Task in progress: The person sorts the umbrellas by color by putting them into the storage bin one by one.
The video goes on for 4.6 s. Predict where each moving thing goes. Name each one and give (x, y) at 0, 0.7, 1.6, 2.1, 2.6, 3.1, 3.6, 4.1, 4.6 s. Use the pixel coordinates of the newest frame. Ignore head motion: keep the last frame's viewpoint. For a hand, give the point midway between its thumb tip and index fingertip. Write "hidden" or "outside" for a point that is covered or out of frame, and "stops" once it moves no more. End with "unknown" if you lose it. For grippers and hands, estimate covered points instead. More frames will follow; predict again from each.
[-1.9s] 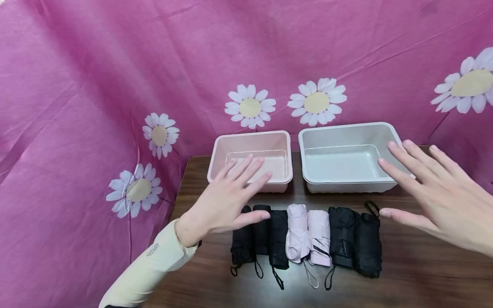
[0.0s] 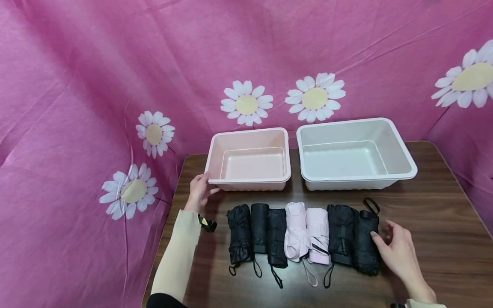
black folded umbrella: (367, 243) (366, 241) (366, 241) (372, 242) (389, 235) (389, 217) (353, 183) (316, 165) (296, 158)
right hand: (388, 229) (376, 236) (376, 237) (385, 236) (404, 229) (403, 215) (368, 182) (327, 164) (305, 156)

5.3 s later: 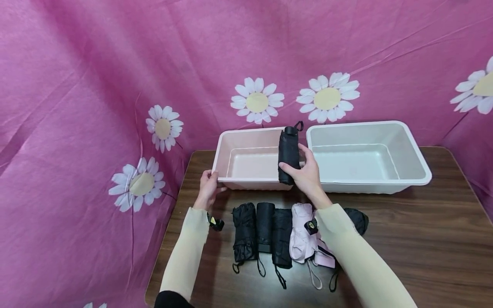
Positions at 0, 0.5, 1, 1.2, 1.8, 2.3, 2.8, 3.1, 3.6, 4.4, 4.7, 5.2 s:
black folded umbrella: (289, 156) (289, 151) (281, 155) (279, 164) stops
black folded umbrella: (355, 224) (355, 224) (355, 224) (355, 224) (355, 224) (355, 224) (355, 224) (355, 224) (353, 241) stops
right hand: (296, 153) (296, 148) (300, 150) (302, 153) (310, 148) (338, 146) (376, 170) (392, 194) (369, 231) (362, 234) (363, 234) (360, 240)

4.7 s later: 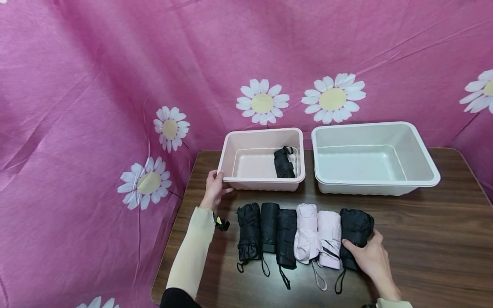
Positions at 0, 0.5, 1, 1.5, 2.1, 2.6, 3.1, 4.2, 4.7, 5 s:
black folded umbrella: (356, 238) (355, 237) (357, 238) (366, 234) (357, 223) (345, 203) (325, 180) (291, 159) (281, 160) (276, 159)
right hand: (369, 236) (366, 242) (369, 241) (374, 235) (365, 225) (353, 207) (334, 187) (300, 167) (293, 166) (288, 163)

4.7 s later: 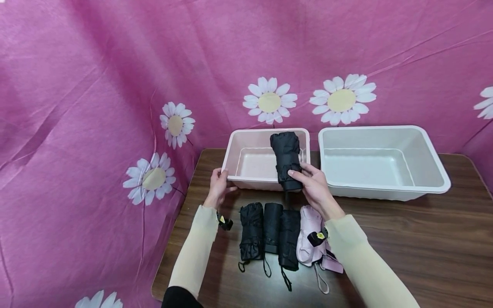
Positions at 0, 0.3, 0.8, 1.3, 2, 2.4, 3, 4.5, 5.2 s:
black folded umbrella: (287, 161) (283, 159) (271, 160) (262, 159) stops
pink folded umbrella with black trim: (330, 261) (330, 261) (330, 261) (330, 261) (330, 261) (330, 261) (330, 261) (336, 241) (336, 241)
right hand: (299, 167) (294, 164) (286, 164) (293, 164) (302, 167) (303, 169) (321, 180) (344, 236) (342, 238)

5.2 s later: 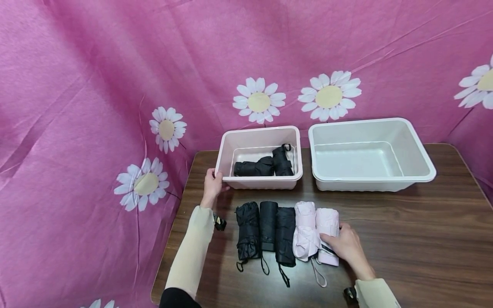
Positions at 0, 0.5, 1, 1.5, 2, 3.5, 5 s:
pink folded umbrella with black trim: (328, 236) (328, 237) (330, 237) (331, 238) (336, 229) (337, 157) (322, 162)
right hand: (338, 232) (338, 235) (337, 239) (339, 239) (344, 230) (351, 160) (348, 154)

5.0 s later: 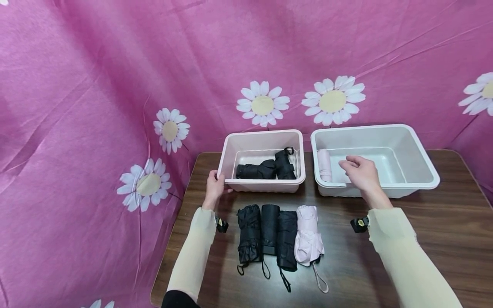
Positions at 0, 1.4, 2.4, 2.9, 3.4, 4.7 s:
pink folded umbrella: (308, 235) (308, 235) (307, 234) (312, 234) (315, 227) (358, 180)
right hand: (351, 158) (324, 223) (315, 243) (322, 238) (327, 230) (370, 188)

